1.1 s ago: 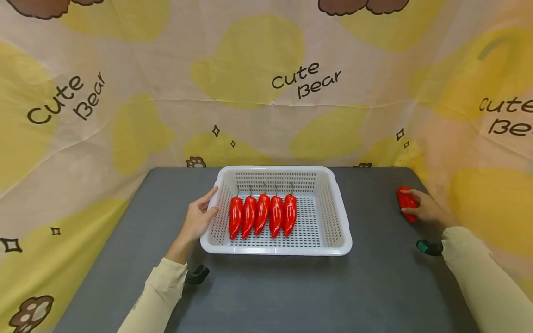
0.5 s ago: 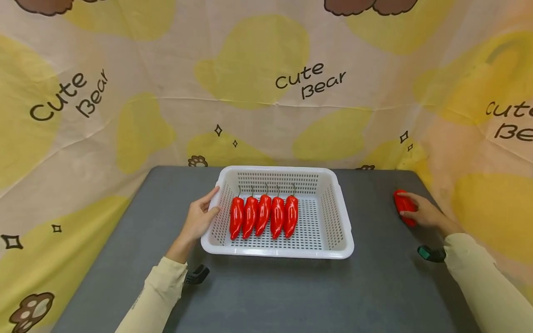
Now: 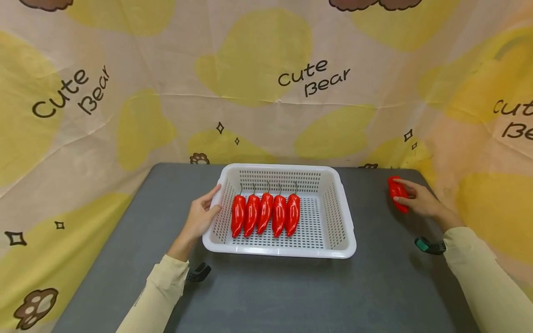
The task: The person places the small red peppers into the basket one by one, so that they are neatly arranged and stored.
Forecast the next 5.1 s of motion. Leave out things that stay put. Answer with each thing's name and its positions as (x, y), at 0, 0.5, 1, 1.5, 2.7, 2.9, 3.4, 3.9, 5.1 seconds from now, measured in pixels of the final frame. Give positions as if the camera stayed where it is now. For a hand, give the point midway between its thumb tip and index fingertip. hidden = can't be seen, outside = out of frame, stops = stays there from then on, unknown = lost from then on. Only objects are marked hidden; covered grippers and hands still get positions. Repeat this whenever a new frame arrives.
small red pepper: (398, 194) (391, 190) (380, 187) (366, 183) (320, 197) (317, 197) (317, 197) (314, 199) (313, 203)
right hand: (392, 189) (385, 186) (374, 182) (362, 181) (316, 197) (314, 197) (312, 197) (308, 199) (304, 202)

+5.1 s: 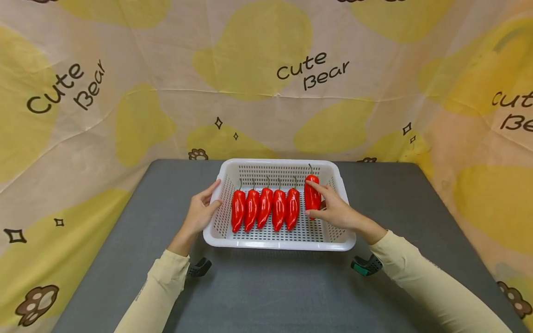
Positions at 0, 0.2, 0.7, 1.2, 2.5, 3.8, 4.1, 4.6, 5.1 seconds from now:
small red pepper: (312, 197) (312, 198) (310, 202) (309, 203) (307, 210) stops
right hand: (303, 197) (303, 198) (301, 202) (300, 204) (295, 211) (295, 210) stops

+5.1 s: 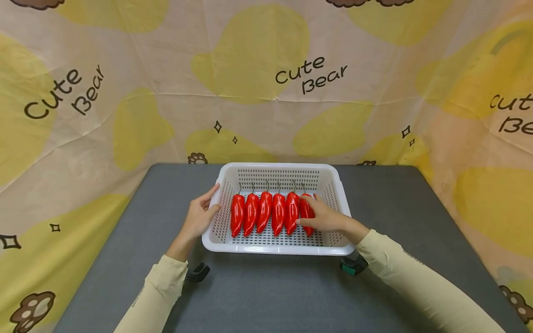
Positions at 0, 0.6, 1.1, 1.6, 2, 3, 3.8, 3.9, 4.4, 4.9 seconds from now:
left hand: (216, 195) (216, 194) (216, 195) (199, 187) (185, 173) (180, 161) (182, 163) stops
right hand: (294, 210) (299, 202) (307, 197) (320, 185) (334, 171) (351, 160) (345, 165) stops

